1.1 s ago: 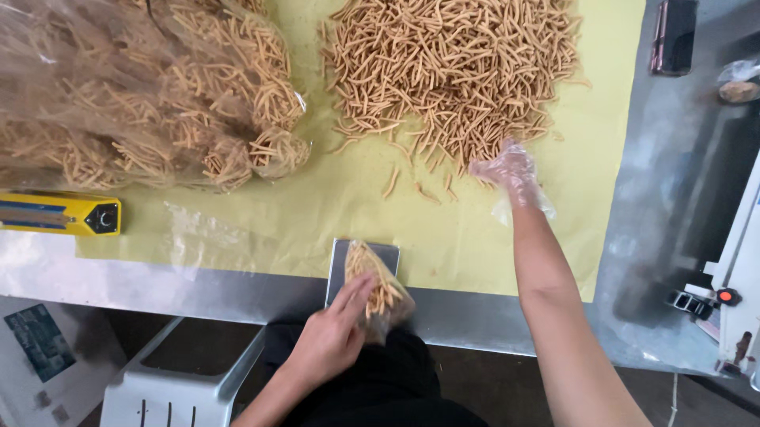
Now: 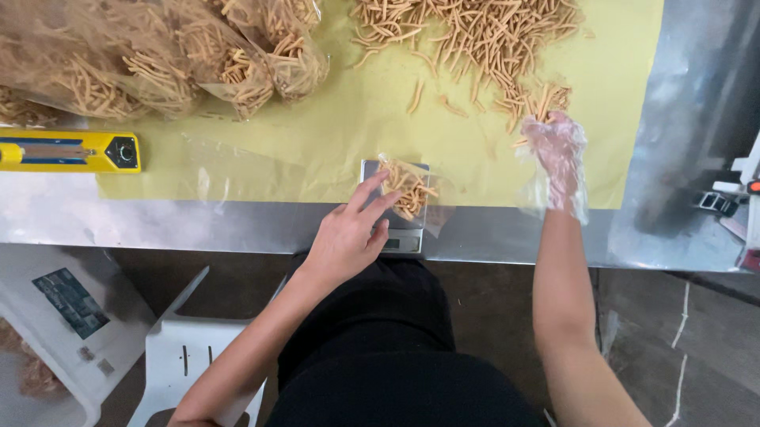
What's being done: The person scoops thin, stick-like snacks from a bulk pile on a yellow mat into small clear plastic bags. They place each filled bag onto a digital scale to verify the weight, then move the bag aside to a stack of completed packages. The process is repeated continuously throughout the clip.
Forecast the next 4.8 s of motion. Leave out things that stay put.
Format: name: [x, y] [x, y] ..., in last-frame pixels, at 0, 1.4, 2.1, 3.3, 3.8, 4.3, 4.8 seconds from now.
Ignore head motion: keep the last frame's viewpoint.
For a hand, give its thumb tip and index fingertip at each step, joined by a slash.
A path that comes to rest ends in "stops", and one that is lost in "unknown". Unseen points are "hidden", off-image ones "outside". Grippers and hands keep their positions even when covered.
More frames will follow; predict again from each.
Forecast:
small clear bag of snack sticks: [407, 190] [407, 190] [407, 190] [407, 190] [414, 200] [405, 3] outside
handful of snack sticks: [544, 108] [520, 123] [539, 175] [534, 59] hidden hidden hidden
left hand: [383, 225]/[396, 194] [370, 229]/[382, 200] [373, 230]/[386, 198] [390, 225]/[407, 197] [440, 192]/[440, 189] outside outside
right hand: [527, 124]/[539, 123] [496, 129]/[508, 117] [530, 165]/[544, 157] [499, 70]/[546, 37] [508, 129]/[527, 106] [506, 152]/[519, 136] [484, 155]/[494, 139]

